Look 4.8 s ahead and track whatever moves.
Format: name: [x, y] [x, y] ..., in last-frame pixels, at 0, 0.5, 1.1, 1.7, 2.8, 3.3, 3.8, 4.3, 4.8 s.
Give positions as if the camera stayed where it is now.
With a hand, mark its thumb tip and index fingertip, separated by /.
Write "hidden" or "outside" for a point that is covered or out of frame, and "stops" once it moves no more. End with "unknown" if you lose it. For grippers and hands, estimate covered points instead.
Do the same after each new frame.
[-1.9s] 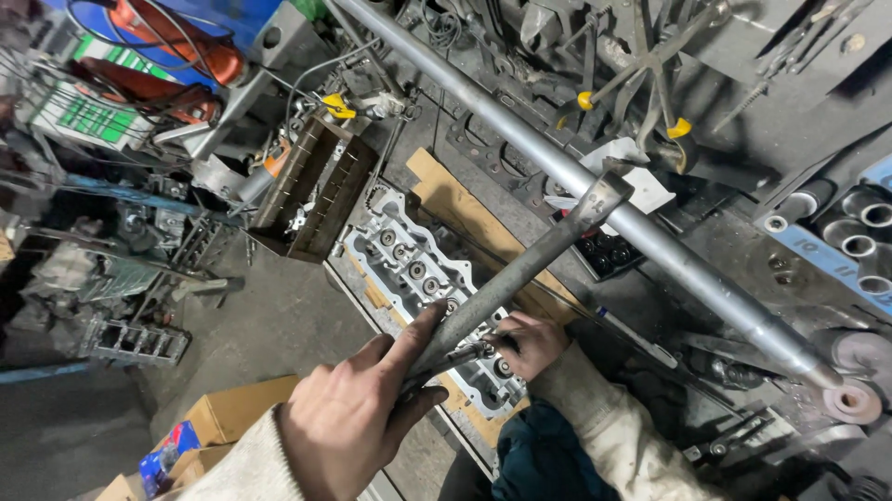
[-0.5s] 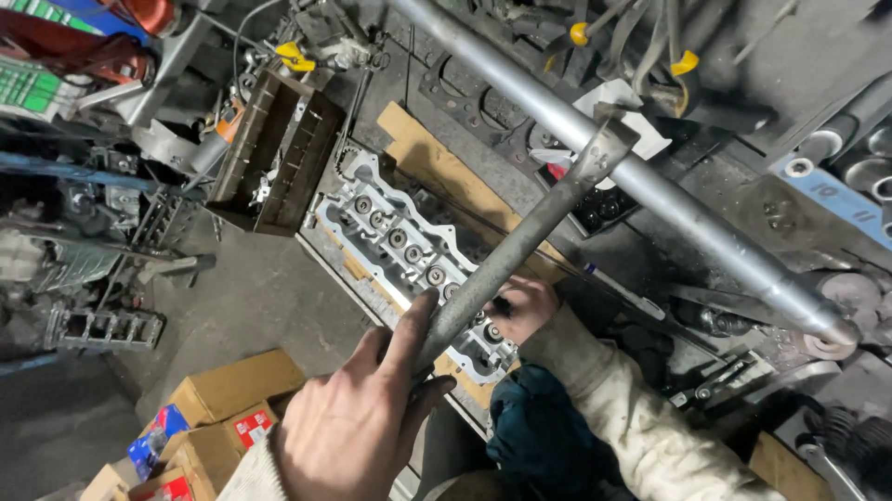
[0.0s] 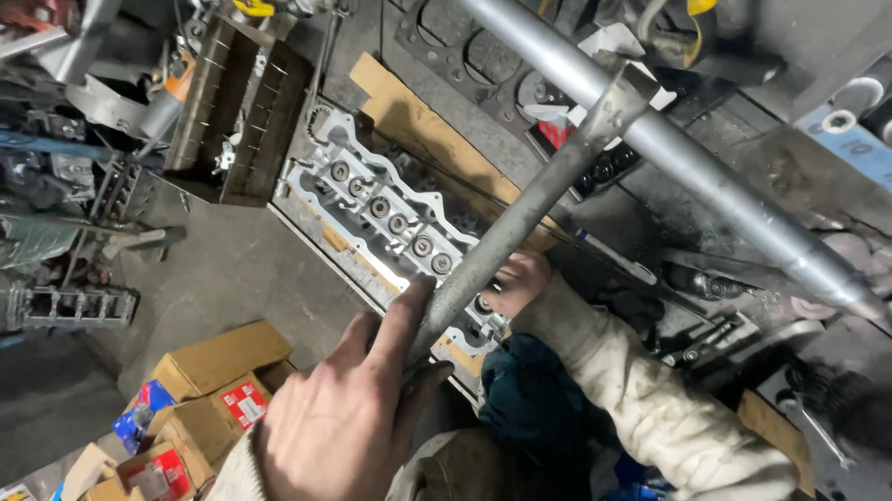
steel valve spring compressor lever: [513, 227] [513, 233] [495, 245] [510, 298] [440, 233] [436, 223] [442, 234] [462, 234] [462, 219]
thin bent metal pick tool: hidden hidden [593, 270] [624, 302] hidden hidden hidden hidden [547, 236]
left hand: [440, 378]/[424, 275] [443, 374]/[427, 270] [437, 381]/[417, 282] [421, 417]/[398, 347] [388, 293]/[353, 250] [368, 333]/[354, 259] [383, 336]/[349, 270] [351, 345]/[368, 271] [370, 333]/[355, 270]
right hand: [482, 287]/[476, 271] [478, 293]/[480, 277] [515, 282]/[520, 278] [565, 276]/[639, 226] [430, 291]/[429, 265] [443, 292]/[446, 274] [437, 294]/[439, 280] [487, 267]/[471, 268] [487, 263]/[483, 258]

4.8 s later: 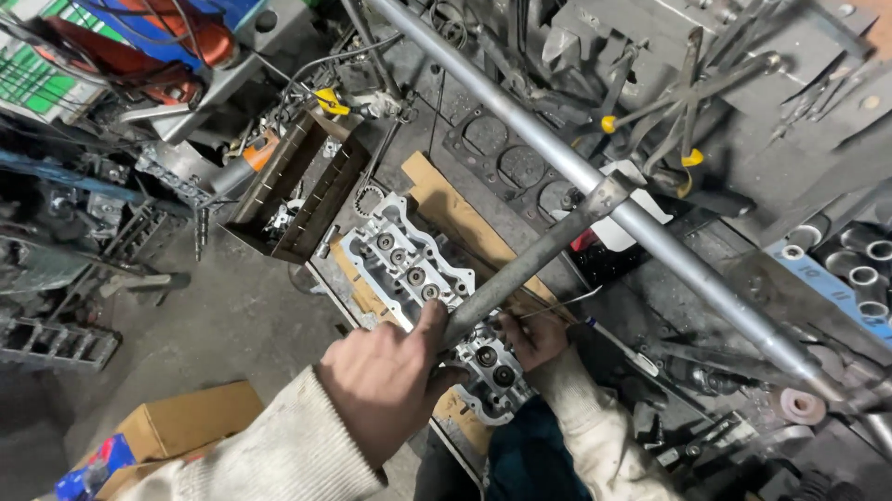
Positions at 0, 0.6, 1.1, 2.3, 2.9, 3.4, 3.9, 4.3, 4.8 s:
left hand: [438, 349]/[434, 299] [466, 371]/[438, 307] [470, 370]/[442, 304] [463, 366]/[437, 305] [465, 373]/[435, 304] [453, 349]/[434, 303] [463, 365]/[439, 304] [470, 365]/[436, 310] [470, 357]/[440, 298]
right hand: [509, 321]/[504, 316] [496, 329]/[503, 327] [496, 332]/[494, 323] [491, 331]/[486, 315] [486, 335]/[482, 327] [486, 331]/[485, 320] [486, 326]/[491, 324] [482, 327]/[483, 317] [482, 324]/[482, 314]

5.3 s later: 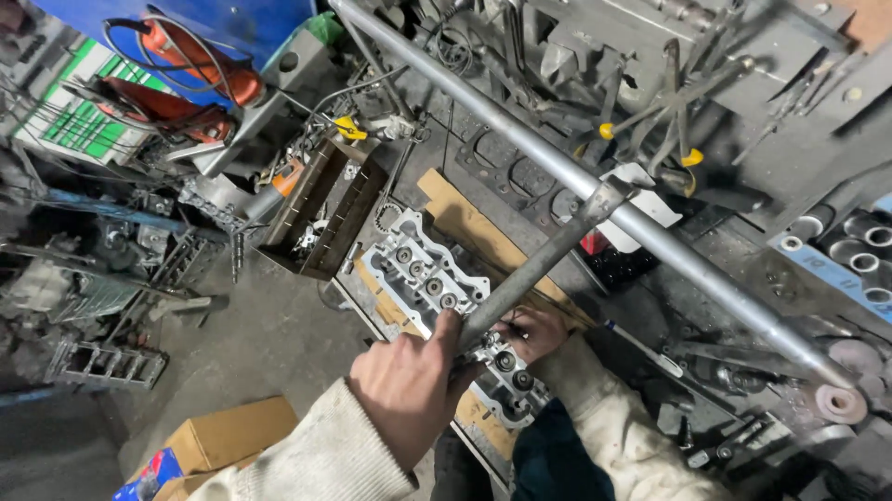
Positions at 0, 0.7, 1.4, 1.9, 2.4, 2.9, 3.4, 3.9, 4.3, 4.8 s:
steel valve spring compressor lever: [521, 280] [538, 293] [538, 301] [536, 301] [549, 292] [561, 290] [542, 311] [544, 301] [542, 298] [528, 290]
left hand: [483, 373]/[450, 316] [480, 376]/[456, 321] [491, 398]/[458, 327] [485, 403]/[457, 342] [487, 384]/[459, 328] [494, 381]/[467, 330] [489, 421]/[462, 356] [489, 411]/[453, 350] [489, 398]/[457, 334] [464, 378]/[452, 340]
right hand: [499, 331]/[501, 321] [506, 340]/[502, 333] [500, 349]/[494, 342] [497, 348]/[498, 341] [501, 359]/[494, 350] [513, 375]/[504, 367] [504, 365]/[501, 341] [502, 361]/[493, 342] [501, 353]/[499, 340] [505, 336]/[500, 320]

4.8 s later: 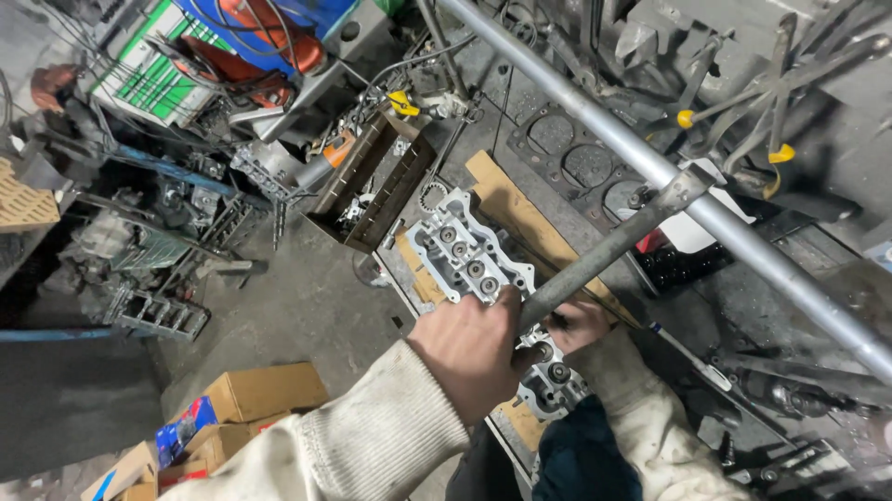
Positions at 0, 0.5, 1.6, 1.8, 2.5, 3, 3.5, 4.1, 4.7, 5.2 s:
steel valve spring compressor lever: [585, 267] [585, 268] [600, 257] [597, 244] [604, 252] [587, 252] [599, 258] [608, 246] [617, 249] [607, 255]
left hand: [515, 350]/[502, 312] [490, 345]/[503, 315] [531, 341]/[526, 281] [514, 322]/[533, 266] [556, 312]/[531, 283] [561, 308]/[534, 267] [526, 311]/[530, 280] [533, 315]/[538, 262] [529, 311]/[554, 261] [533, 321]/[552, 263]
right hand: [546, 317]/[542, 301] [552, 320]/[555, 313] [542, 334]/[540, 321] [539, 329]/[537, 314] [543, 317]/[531, 295] [539, 325]/[530, 314] [544, 328]/[535, 320] [548, 331]/[539, 317] [550, 326]/[543, 313] [553, 334]/[545, 324]

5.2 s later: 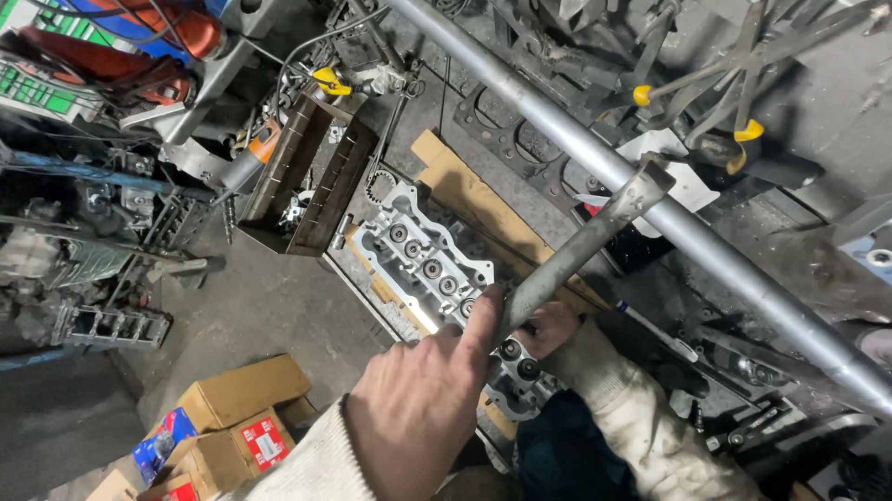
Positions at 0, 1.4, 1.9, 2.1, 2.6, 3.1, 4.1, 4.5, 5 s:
left hand: [477, 356]/[494, 285] [471, 356]/[495, 288] [477, 350]/[489, 287] [468, 355]/[493, 289] [471, 351]/[491, 284] [461, 349]/[483, 289] stops

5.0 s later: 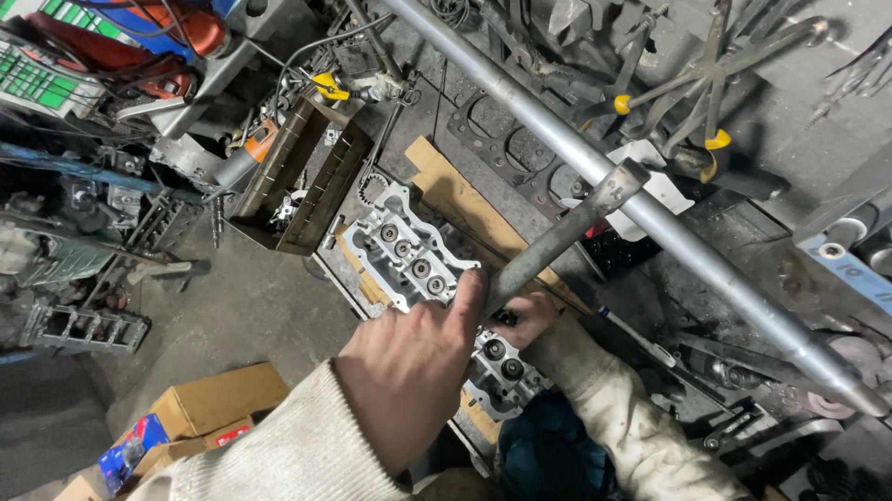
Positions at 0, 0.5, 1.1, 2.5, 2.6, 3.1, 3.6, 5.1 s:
left hand: [441, 332]/[463, 275] [447, 332]/[463, 278] [431, 325]/[465, 276] [447, 320]/[458, 278] [446, 313]/[455, 277] [439, 317]/[461, 278] [443, 337]/[474, 278] [440, 301]/[469, 254]
right hand: [484, 324]/[481, 305] [489, 329]/[483, 310] [492, 329]/[487, 310] [489, 325]/[481, 307] [489, 324]/[480, 305] [486, 323]/[479, 302] [495, 318]/[492, 302] [484, 300]/[486, 290]

